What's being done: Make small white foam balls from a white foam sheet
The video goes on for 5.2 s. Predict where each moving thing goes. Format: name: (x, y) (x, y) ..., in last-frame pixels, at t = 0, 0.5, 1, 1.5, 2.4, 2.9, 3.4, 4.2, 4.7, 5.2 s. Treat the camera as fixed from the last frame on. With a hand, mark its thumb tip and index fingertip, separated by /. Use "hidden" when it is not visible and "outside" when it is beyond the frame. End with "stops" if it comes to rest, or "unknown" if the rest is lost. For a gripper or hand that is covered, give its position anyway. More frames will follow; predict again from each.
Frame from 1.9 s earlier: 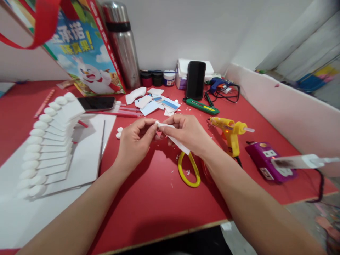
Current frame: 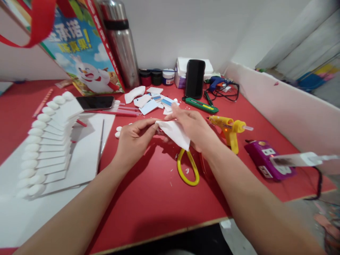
white foam sheet piece: (175, 132) (174, 136) (159, 124) (158, 122) (158, 123) (161, 122) (167, 136) (163, 132) (165, 135) (169, 133)
right hand: (167, 108)/(166, 124) (162, 117)/(161, 128) (158, 123)/(162, 134) (160, 122)/(164, 137) (162, 125)/(165, 136) (163, 123)/(162, 132) (159, 126)/(160, 135) (162, 127)/(161, 137) (162, 127)/(161, 136) (165, 113)/(164, 130)

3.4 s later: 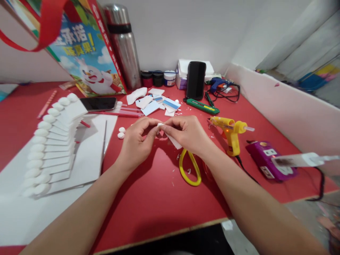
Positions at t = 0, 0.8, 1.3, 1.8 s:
right hand: (161, 126)/(162, 135) (164, 127)/(163, 138) (165, 127)/(164, 136) (167, 114)/(166, 131)

